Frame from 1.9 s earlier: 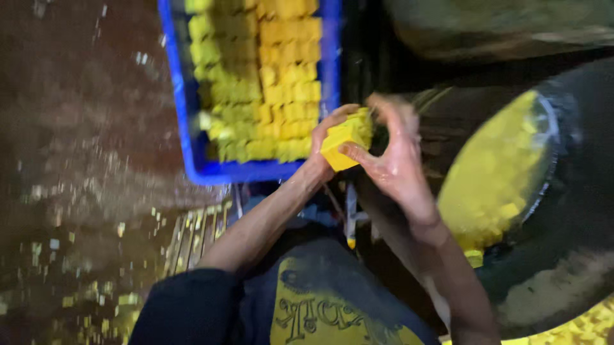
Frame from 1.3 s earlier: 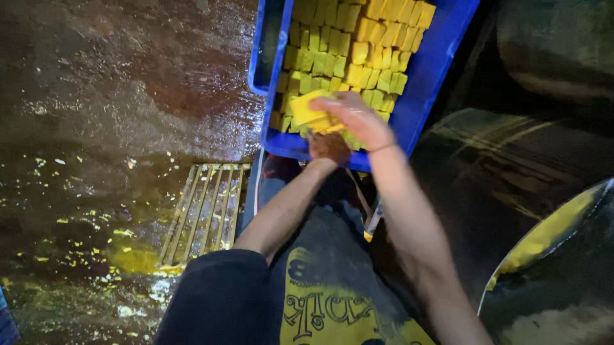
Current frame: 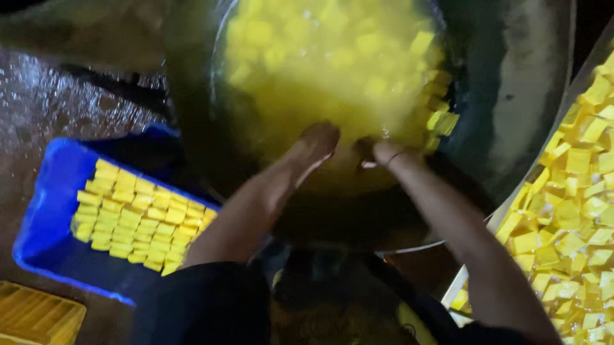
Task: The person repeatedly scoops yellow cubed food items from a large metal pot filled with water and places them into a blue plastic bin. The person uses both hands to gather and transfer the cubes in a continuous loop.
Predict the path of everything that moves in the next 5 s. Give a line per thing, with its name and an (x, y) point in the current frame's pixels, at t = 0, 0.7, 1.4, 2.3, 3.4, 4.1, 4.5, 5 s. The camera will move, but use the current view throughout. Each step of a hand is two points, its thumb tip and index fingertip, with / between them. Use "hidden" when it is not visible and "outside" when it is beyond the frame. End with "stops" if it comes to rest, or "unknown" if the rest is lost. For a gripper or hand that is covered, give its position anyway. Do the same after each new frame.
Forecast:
stack of yellow tofu cubes: hidden hidden (388, 66) (310, 27) (138, 144) (197, 231) (174, 246) hidden
left hand: (332, 144)/(337, 135) (370, 118)/(371, 112) (354, 70)/(349, 51) (283, 9)/outside (99, 159)/(108, 123) (173, 218)/(193, 187) (122, 291)/(136, 260) (210, 247)/(204, 236)
right hand: (343, 145)/(344, 137) (370, 89)/(369, 91) (383, 62)/(381, 44) (348, 134)/(350, 128) (292, 130)/(277, 112) (174, 260)/(152, 226) (170, 266)/(175, 236) (177, 255)/(172, 235)

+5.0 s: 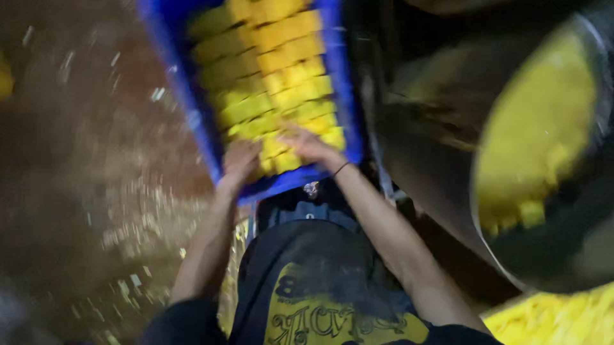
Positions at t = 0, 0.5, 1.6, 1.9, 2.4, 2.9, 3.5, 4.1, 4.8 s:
stack of yellow tofu cubes: hidden hidden hidden hidden (520, 132) (550, 73) (581, 34) (428, 65) (346, 131)
left hand: (259, 152)/(264, 139) (499, 156)/(518, 138) (492, 152)/(501, 137) (505, 124)/(511, 112) (520, 110)/(526, 109) (546, 48)/(566, 54) (578, 4)/outside (417, 48)/(436, 32) (319, 98)/(353, 99)
right hand: (270, 136)/(268, 114) (483, 181)/(494, 168) (527, 95)/(544, 91) (533, 107)/(539, 100) (531, 127)/(532, 121) (454, 168)/(458, 162) (432, 130)/(439, 128) (500, 144)/(496, 127) (335, 138)/(330, 116)

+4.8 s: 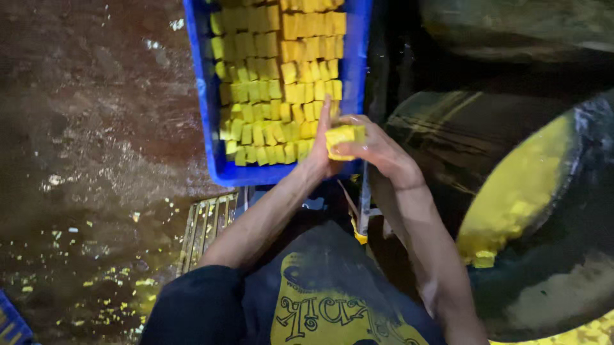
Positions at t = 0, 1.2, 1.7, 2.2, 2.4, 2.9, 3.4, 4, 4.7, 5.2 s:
stack of yellow tofu cubes: hidden hidden hidden hidden hidden (487, 171) (529, 100) (579, 98) (439, 112) (324, 116)
left hand: (326, 101)/(358, 111) (406, 191)/(415, 189) (420, 174)/(426, 172) (456, 163)/(464, 159) (481, 159)/(491, 151) (487, 156)/(487, 159) (543, 90)/(550, 83) (576, 76)/(609, 71) (419, 85)/(442, 78) (299, 83)/(331, 90)
right hand: (337, 146)/(335, 122) (401, 201)/(408, 194) (447, 206)/(443, 205) (511, 152)/(513, 150) (518, 168)/(521, 162) (494, 176)/(497, 172) (504, 123)/(511, 112) (485, 109)/(493, 103) (449, 139)/(459, 123) (315, 120)/(308, 99)

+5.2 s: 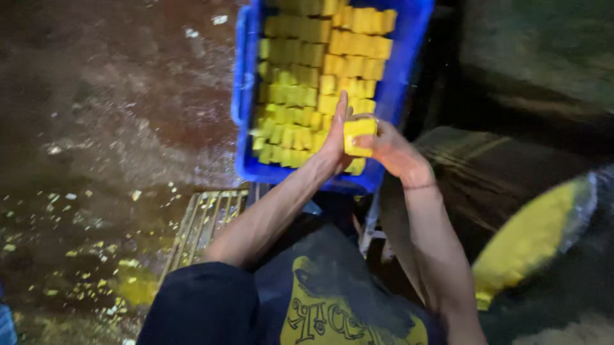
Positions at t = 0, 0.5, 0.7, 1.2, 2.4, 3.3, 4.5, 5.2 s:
stack of yellow tofu cubes: (359, 135) (291, 98) hidden hidden hidden hidden hidden hidden
stack of yellow tofu cubes: hidden hidden hidden hidden hidden (506, 212) (537, 125) (407, 151)
left hand: (340, 99)/(366, 112) (288, 155)/(276, 132) (287, 142)/(270, 113) (485, 210)/(509, 211) (448, 166)/(457, 159) (503, 191)/(507, 193) (537, 109)/(555, 101) (398, 114)/(418, 116)
right hand: (356, 137)/(350, 116) (276, 103)/(292, 94) (323, 116)/(320, 98) (469, 239)/(479, 230) (529, 174)/(538, 177) (512, 214)/(528, 205) (527, 197)/(523, 181) (402, 155)/(426, 111)

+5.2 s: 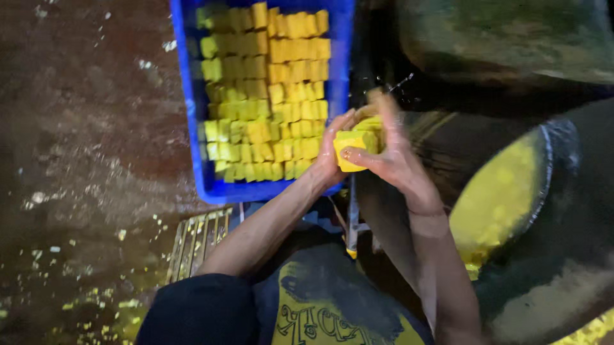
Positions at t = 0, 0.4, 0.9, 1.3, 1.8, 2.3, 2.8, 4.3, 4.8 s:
stack of yellow tofu cubes: (358, 145) (293, 120) hidden hidden hidden hidden hidden hidden hidden
stack of yellow tofu cubes: hidden hidden hidden hidden hidden hidden (455, 143) (468, 107) (333, 150)
left hand: (345, 110)/(366, 108) (265, 84)/(275, 83) (289, 117)/(282, 103) (456, 184)/(474, 185) (392, 173)/(393, 171) (403, 125)/(410, 119) (467, 136)/(465, 133) (453, 93)/(476, 81) (316, 109)/(339, 108)
right hand: (347, 151)/(363, 105) (277, 129)/(300, 116) (311, 151)/(321, 132) (441, 198)/(449, 189) (407, 179)/(407, 170) (468, 151)/(468, 154) (479, 171)/(479, 166) (464, 198)/(466, 180) (330, 156)/(332, 120)

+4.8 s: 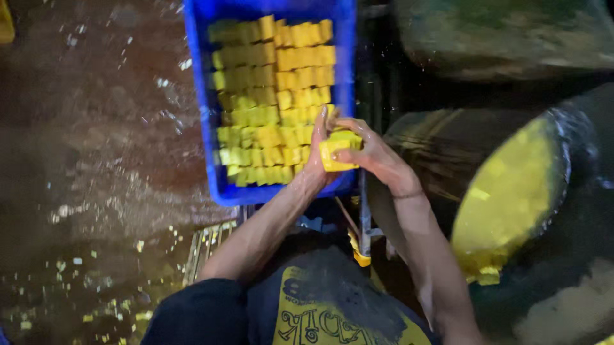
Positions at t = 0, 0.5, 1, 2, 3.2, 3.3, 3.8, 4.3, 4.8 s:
stack of yellow tofu cubes: (340, 150) (245, 119) hidden hidden hidden hidden hidden hidden hidden
stack of yellow tofu cubes: hidden hidden hidden hidden (481, 188) (485, 183) (538, 143) (538, 130) (459, 103)
left hand: (322, 113)/(345, 111) (268, 162)/(254, 142) (277, 116)/(242, 95) (406, 191)/(409, 186) (485, 167)/(491, 174) (485, 166)/(493, 173) (538, 115)/(553, 123) (539, 105)/(550, 110) (450, 90)/(470, 71)
right hand: (336, 154)/(337, 120) (228, 118)/(256, 99) (318, 152)/(313, 130) (429, 217)/(429, 212) (485, 185)/(490, 183) (492, 183)/(498, 180) (407, 218)/(409, 216) (392, 187)/(392, 179) (463, 203)/(465, 185)

